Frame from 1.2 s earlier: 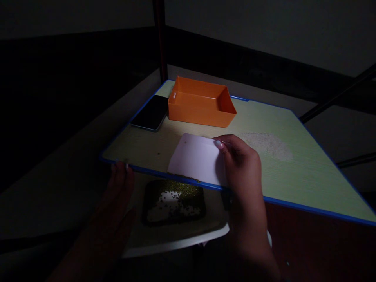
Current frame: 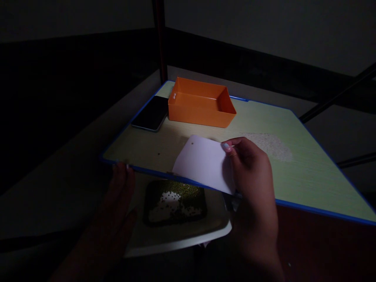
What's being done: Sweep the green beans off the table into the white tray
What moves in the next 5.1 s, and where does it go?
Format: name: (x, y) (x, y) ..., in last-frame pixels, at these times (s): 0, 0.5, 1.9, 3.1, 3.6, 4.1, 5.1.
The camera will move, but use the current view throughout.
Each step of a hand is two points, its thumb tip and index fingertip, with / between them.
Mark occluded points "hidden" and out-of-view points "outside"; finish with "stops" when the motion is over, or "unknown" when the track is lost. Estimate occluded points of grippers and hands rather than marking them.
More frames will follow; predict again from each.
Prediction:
white plastic scraper: (205, 163) (200, 163) (174, 146) (272, 152) (268, 151) (237, 143) (259, 155)
right hand: (227, 147)/(224, 149) (220, 147)/(216, 149) (191, 129)/(190, 133) (309, 151)/(298, 156) (294, 149)/(285, 151) (258, 138)/(251, 139) (291, 152)/(281, 154)

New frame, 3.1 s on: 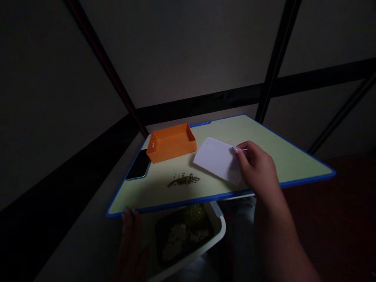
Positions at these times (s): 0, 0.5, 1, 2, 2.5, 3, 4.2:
white plastic scraper: (219, 160) (227, 157) (203, 161) (215, 164) (209, 167) (195, 171) (194, 172)
left hand: (144, 242)/(137, 216) (157, 233)/(149, 211) (156, 237)/(148, 215) (148, 237)/(139, 213) (150, 237)/(139, 212) (149, 235)/(140, 213) (151, 239)/(141, 213)
right hand: (235, 150)/(234, 155) (239, 149)/(238, 152) (213, 152)/(211, 155) (230, 154)/(228, 157) (221, 157)/(221, 160) (207, 160)/(207, 163) (206, 162)/(207, 165)

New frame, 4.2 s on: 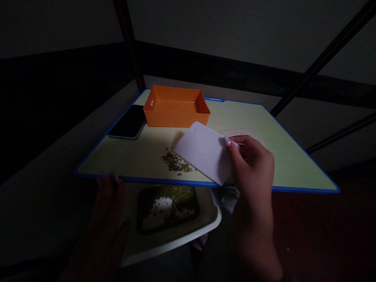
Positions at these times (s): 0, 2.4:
white plastic scraper: (204, 151) (237, 154)
right hand: (226, 143)/(224, 146) (262, 144)/(260, 150)

